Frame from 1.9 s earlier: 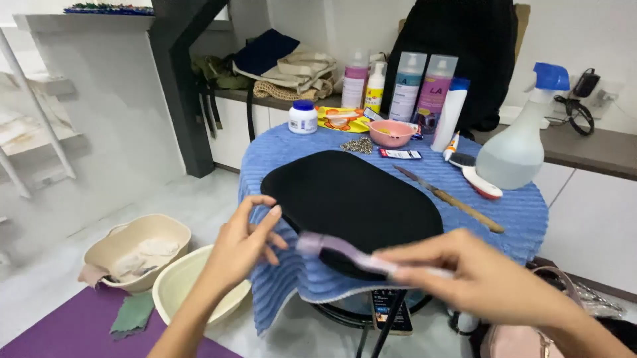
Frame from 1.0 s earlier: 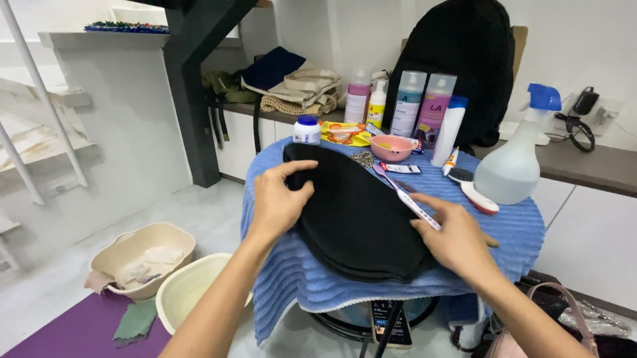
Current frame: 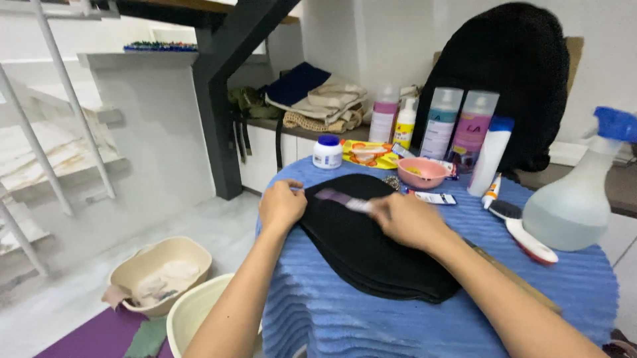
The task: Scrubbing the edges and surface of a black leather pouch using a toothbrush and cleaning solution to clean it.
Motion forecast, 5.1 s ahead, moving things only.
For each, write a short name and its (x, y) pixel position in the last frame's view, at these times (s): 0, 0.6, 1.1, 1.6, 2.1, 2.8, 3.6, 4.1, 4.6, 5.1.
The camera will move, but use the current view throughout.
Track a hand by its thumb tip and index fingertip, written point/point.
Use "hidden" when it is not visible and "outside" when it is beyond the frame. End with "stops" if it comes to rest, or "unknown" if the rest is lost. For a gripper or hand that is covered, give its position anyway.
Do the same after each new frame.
purple and white toothbrush: (360, 205) (354, 225) (376, 217) (401, 188) (380, 199) (401, 199) (386, 214) (383, 213) (411, 188) (399, 191)
left hand: (297, 191)/(299, 188) outside unknown
right hand: (373, 214)/(369, 209) (375, 230)/(361, 222) (395, 220)/(389, 212) (408, 203)/(402, 195) (391, 212)/(383, 206) (404, 207)/(400, 202) (395, 222)/(386, 218) (396, 220)/(386, 216) (416, 200)/(411, 192) (404, 204)/(404, 203)

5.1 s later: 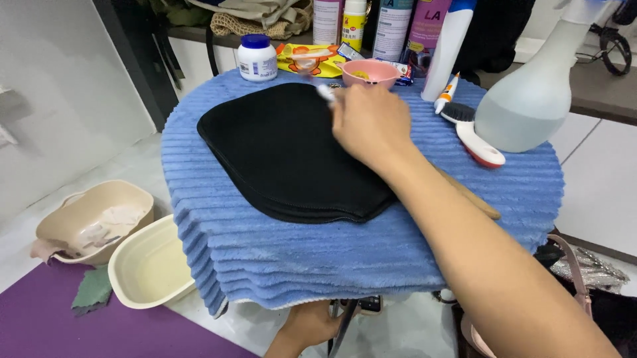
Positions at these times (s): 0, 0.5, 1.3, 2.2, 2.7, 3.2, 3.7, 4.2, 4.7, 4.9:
purple and white toothbrush: (326, 93) (313, 115) (336, 103) (309, 106) (304, 110) (338, 103) (341, 102) (333, 111) (313, 121) (325, 114)
left hand: (355, 311)/(341, 294) (376, 312)/(369, 301) (363, 304)/(353, 278) (359, 310)/(350, 293) (366, 312)/(358, 298) (364, 306)/(353, 279) (350, 308)/(343, 294) (351, 306)/(347, 289) (362, 305)/(356, 289) (364, 307)/(355, 301)
right hand: (333, 110)/(334, 109) (322, 120)/(313, 123) (343, 112)/(352, 123) (322, 115)/(318, 126) (321, 117)/(313, 116) (354, 108)/(346, 110) (354, 108)/(351, 115) (342, 120)/(338, 125) (330, 126)/(320, 131) (346, 119)/(336, 132)

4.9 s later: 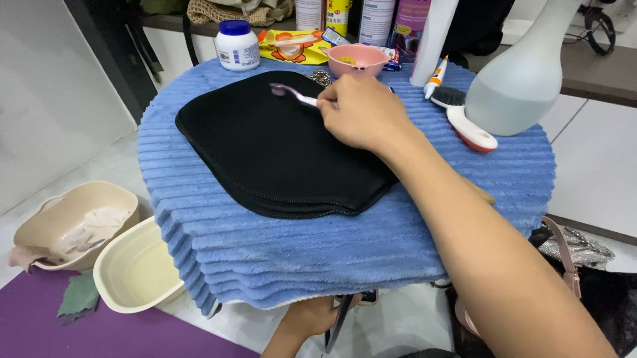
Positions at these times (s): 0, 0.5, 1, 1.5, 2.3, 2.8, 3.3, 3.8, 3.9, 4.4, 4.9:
purple and white toothbrush: (310, 100) (285, 119) (278, 118) (286, 110) (294, 110) (301, 104) (316, 99) (307, 107) (326, 98) (297, 87) (283, 107)
left hand: (358, 297)/(349, 291) (354, 300)/(348, 280) (339, 296)/(333, 279) (342, 293)/(339, 270) (346, 293)/(341, 276) (347, 292)/(341, 281) (362, 300)/(352, 300) (366, 298)/(356, 296) (368, 296)/(360, 298) (355, 292)/(348, 282) (356, 294)/(350, 268)
right hand: (332, 105)/(322, 119) (306, 118)/(297, 129) (299, 115)/(292, 121) (305, 111)/(297, 114) (315, 112)/(306, 120) (317, 103)/(314, 107) (327, 103)/(327, 120) (324, 108)/(322, 121) (339, 101)/(344, 118) (319, 93)/(322, 110) (304, 108)/(298, 115)

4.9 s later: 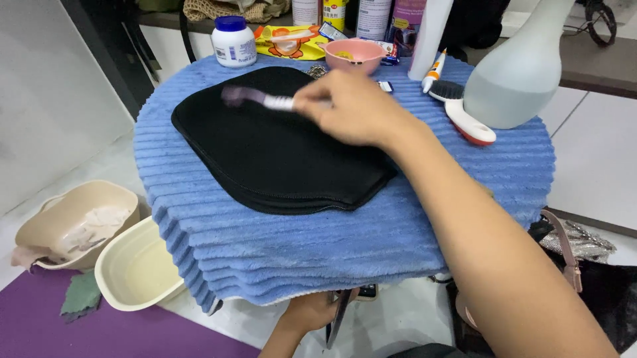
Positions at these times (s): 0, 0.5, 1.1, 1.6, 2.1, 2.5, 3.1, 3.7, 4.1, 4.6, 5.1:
purple and white toothbrush: (280, 102) (277, 116) (286, 114) (293, 86) (288, 109) (326, 94) (318, 88) (300, 65) (305, 71) (274, 107) (286, 115)
left hand: (356, 290)/(350, 265) (352, 288)/(343, 287) (358, 293)/(350, 277) (355, 298)/(344, 301) (360, 296)/(353, 289) (344, 289)/(336, 287) (366, 296)/(367, 290) (364, 295)/(353, 295) (346, 287)/(346, 276) (349, 290)/(349, 275) (348, 300)/(342, 293)
right hand: (301, 103)/(296, 111) (300, 115)/(290, 117) (302, 114)/(295, 119) (316, 92)/(318, 108) (304, 111)/(300, 116) (338, 99)/(343, 110) (332, 91)/(335, 102) (318, 71)/(315, 74) (321, 81)/(324, 94) (301, 105)/(296, 111) (307, 117)/(304, 121)

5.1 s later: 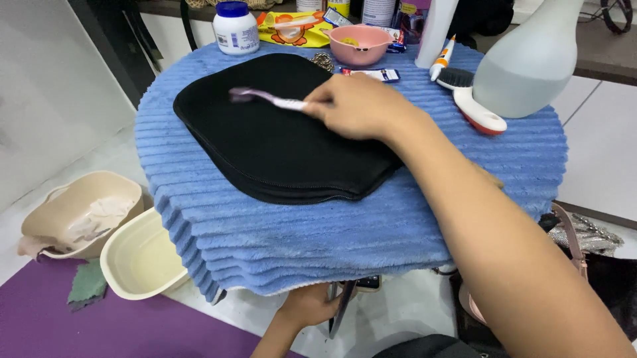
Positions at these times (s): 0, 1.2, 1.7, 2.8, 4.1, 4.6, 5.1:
purple and white toothbrush: (289, 103) (324, 52) (322, 53) (328, 73) (303, 83) (322, 74) (320, 75)
left hand: (351, 290)/(344, 284) (352, 289)/(344, 279) (348, 284)/(340, 288) (344, 287)/(334, 276) (352, 279)/(331, 305) (360, 279)/(351, 273) (363, 279)/(357, 257)
right hand: (310, 105)/(306, 110) (337, 61)/(339, 70) (333, 63)/(341, 81) (338, 82)/(346, 91) (318, 93)/(306, 90) (329, 85)/(329, 93) (328, 83)/(329, 92)

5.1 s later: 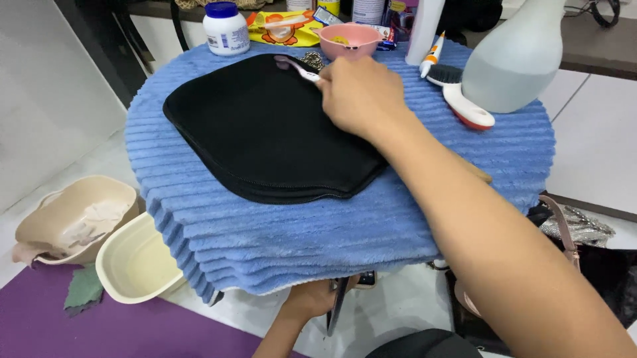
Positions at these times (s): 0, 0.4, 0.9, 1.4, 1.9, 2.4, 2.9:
purple and white toothbrush: (310, 76) (309, 82) (282, 101) (275, 104) (273, 101) (284, 100) (294, 81)
left hand: (358, 277)/(352, 256) (356, 283)/(349, 261) (357, 281)/(350, 268) (359, 280)/(351, 255) (359, 281)/(350, 259) (347, 286)/(325, 299) (348, 287)/(323, 296)
right hand: (317, 84)/(319, 92) (317, 88)/(315, 90) (296, 102)/(297, 110) (290, 104)/(288, 109) (291, 101)/(289, 112) (300, 99)/(297, 108) (304, 86)/(307, 96)

